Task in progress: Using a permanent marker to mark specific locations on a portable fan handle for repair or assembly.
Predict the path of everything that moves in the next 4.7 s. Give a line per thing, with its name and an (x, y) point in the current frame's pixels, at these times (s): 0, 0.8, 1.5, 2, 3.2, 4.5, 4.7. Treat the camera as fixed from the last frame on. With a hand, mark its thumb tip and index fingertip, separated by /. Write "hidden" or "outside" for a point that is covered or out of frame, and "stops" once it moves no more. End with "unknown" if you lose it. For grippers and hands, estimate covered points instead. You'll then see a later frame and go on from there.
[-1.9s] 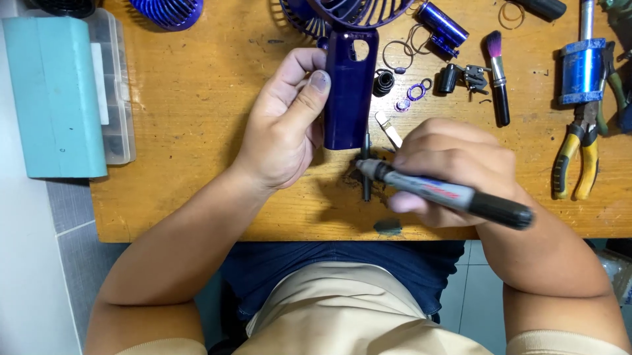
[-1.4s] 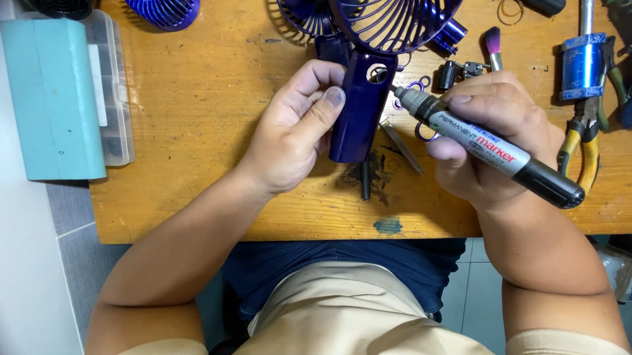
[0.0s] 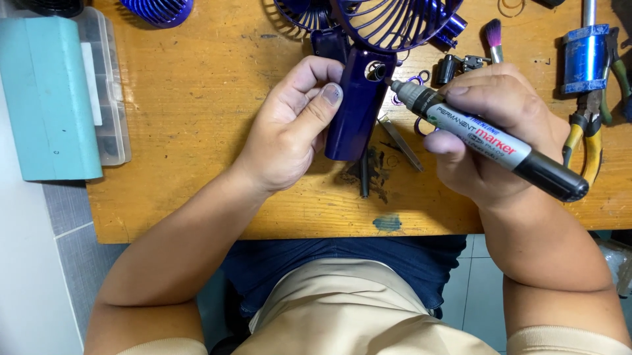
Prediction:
purple fan housing half with grille and button hole: (373, 55) (371, 54) (377, 59) (378, 60) (369, 51) (397, 84) (396, 84)
grey and black permanent marker: (484, 139) (451, 175) (485, 141) (478, 144) (620, 62) (527, 17) (527, 18)
left hand: (338, 90)/(347, 83) (335, 87)/(345, 80) (339, 93)/(348, 83) (342, 94)/(354, 88) (335, 93)/(345, 82) (424, 318)/(431, 312) (425, 320)/(439, 315)
right hand: (431, 141)/(455, 97) (395, 179)/(410, 147) (428, 144)/(451, 100) (421, 149)/(442, 102) (592, 32)/(612, 4) (475, 16)/outside (479, 12)/outside

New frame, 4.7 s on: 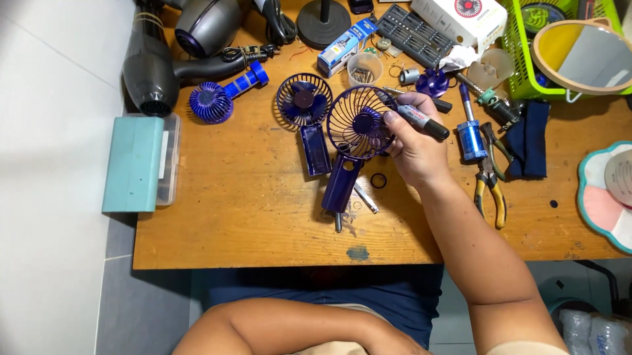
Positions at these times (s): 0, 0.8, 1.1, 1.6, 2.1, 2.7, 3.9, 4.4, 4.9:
purple fan housing half with grille and button hole: (352, 154) (348, 159) (341, 167) (338, 165) (341, 163) (355, 155) (324, 147) (320, 146) (319, 146)
grey and black permanent marker: (416, 117) (410, 127) (400, 133) (399, 134) (398, 133) (427, 127) (415, 156) (389, 186) (398, 182)
left hand: outside (415, 297)/(422, 301) (414, 295)/(420, 303) outside/(463, 354) (460, 333)/(460, 337) (360, 279)/(360, 277) (306, 138)/(322, 135) (305, 139)/(314, 129) (303, 138)/(311, 130)
right hand: (389, 115)/(401, 101) (384, 124)/(395, 111) (374, 130)/(385, 118) (372, 129)/(384, 117) (373, 130)/(386, 119) (399, 116)/(415, 106) (410, 167)/(413, 138) (370, 191)/(368, 169) (375, 186)/(379, 164)

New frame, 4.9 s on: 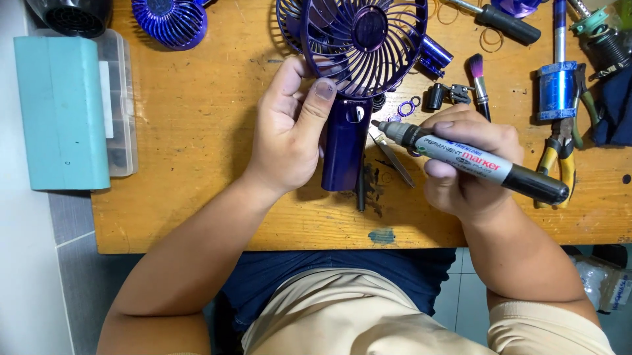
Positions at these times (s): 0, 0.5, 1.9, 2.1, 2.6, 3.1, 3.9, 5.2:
grey and black permanent marker: (470, 161) (444, 171) (467, 185) (445, 177) (421, 210) (447, 177) (442, 185) (461, 176)
right hand: (432, 164)/(441, 128) (403, 174)/(416, 138) (427, 192)/(434, 159) (407, 180)/(415, 144) (383, 216)/(384, 195) (409, 178)/(418, 144) (401, 185)/(410, 159) (426, 188)/(449, 152)

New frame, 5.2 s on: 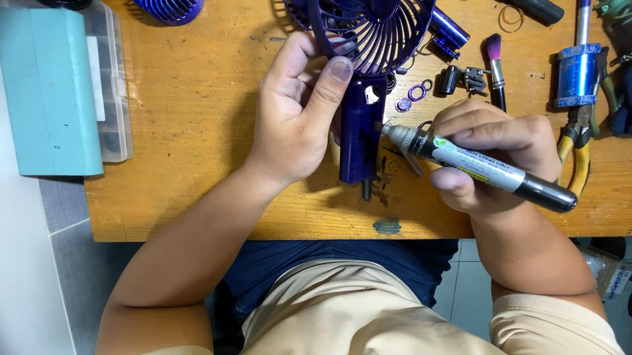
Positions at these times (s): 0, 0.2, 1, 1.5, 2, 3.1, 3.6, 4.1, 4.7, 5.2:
purple fan housing half with grille and button hole: (365, 79) (366, 79) (368, 88) (368, 92) (369, 92) (351, 72) (366, 88) (370, 94) (371, 97) (362, 86)
grey and black permanent marker: (478, 167) (468, 158) (475, 149) (460, 159) (455, 176) (420, 210) (469, 180) (456, 171) (455, 180) (440, 198)
left hand: (345, 63)/(352, 49) (345, 64)/(352, 44) (351, 68)/(357, 57) (354, 70)/(358, 60) (353, 72)/(356, 60) (325, 47)/(335, 23) (353, 73)/(355, 62) (357, 78)/(357, 71) (359, 81)/(360, 72) (344, 63)/(352, 45)
right hand: (440, 179)/(465, 141) (437, 170)/(456, 128) (425, 153)/(437, 117) (410, 154)/(423, 127) (401, 167)/(411, 146) (381, 205)/(374, 179) (413, 165)/(432, 143) (408, 160)/(422, 138) (404, 162)/(418, 144) (391, 185)/(399, 162)

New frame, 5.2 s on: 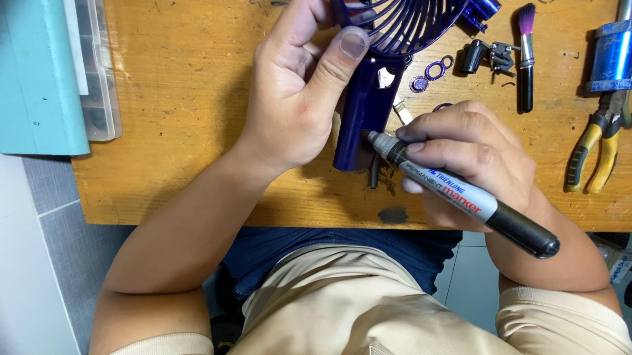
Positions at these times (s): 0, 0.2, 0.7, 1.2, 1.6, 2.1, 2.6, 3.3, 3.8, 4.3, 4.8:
purple fan housing half with grille and button hole: (379, 62) (376, 56) (364, 45) (387, 66) (389, 70) (390, 76) (383, 70) (367, 58) (351, 50) (369, 69) (386, 71)
grey and black permanent marker: (459, 193) (451, 200) (422, 213) (497, 180) (489, 170) (480, 174) (465, 191) (444, 207) (443, 237) (534, 170) (499, 166)
left hand: (359, 33)/(369, 11) (352, 29)/(361, 1) (330, 9)/outside (380, 53)/(369, 53) (382, 58)/(363, 64) (381, 61)/(359, 68) (372, 51)/(366, 53) (351, 24)/(365, 14) outside/(326, 24) (376, 47)/(354, 39) (389, 67)/(365, 70)
right hand: (404, 176)/(414, 151) (394, 186)/(405, 160) (398, 219)/(380, 175) (434, 163)/(455, 138) (429, 150)/(450, 127) (422, 155)/(438, 134) (407, 172)/(420, 150) (393, 198)/(399, 171) (400, 236)/(390, 202) (465, 163)/(493, 124) (435, 155)/(455, 127)

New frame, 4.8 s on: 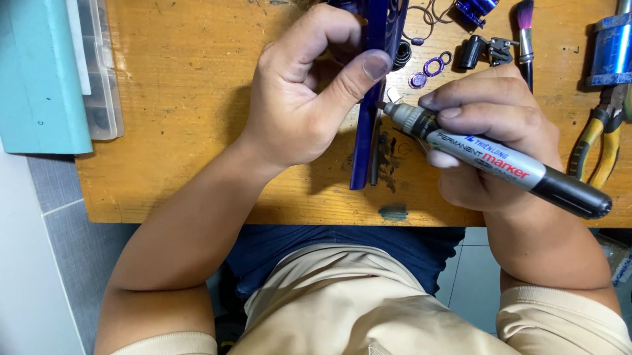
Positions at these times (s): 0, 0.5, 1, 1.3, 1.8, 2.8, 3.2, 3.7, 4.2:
purple fan housing half with grille and button hole: (380, 65) (380, 67) (380, 66) (377, 62) (365, 60) (347, 58) (374, 71) (377, 79) (376, 80)
grey and black permanent marker: (495, 159) (486, 159) (472, 173) (462, 183) (448, 196) (509, 241) (489, 158) (484, 162) (480, 166)
left hand: (383, 61)/(360, 65) (382, 61)/(361, 64) (379, 60)/(357, 63) (375, 53)/(357, 55) (366, 40)/(351, 50) (354, 25)/(347, 40) (381, 61)/(358, 67) (384, 65)/(362, 75) (387, 66)/(363, 74)
right hand: (431, 149)/(450, 121) (427, 148)/(445, 120) (416, 158)/(431, 135) (407, 171)/(415, 144) (394, 186)/(399, 159) (442, 224)/(463, 198) (430, 149)/(447, 119) (424, 147)/(447, 128) (419, 149)/(442, 133)

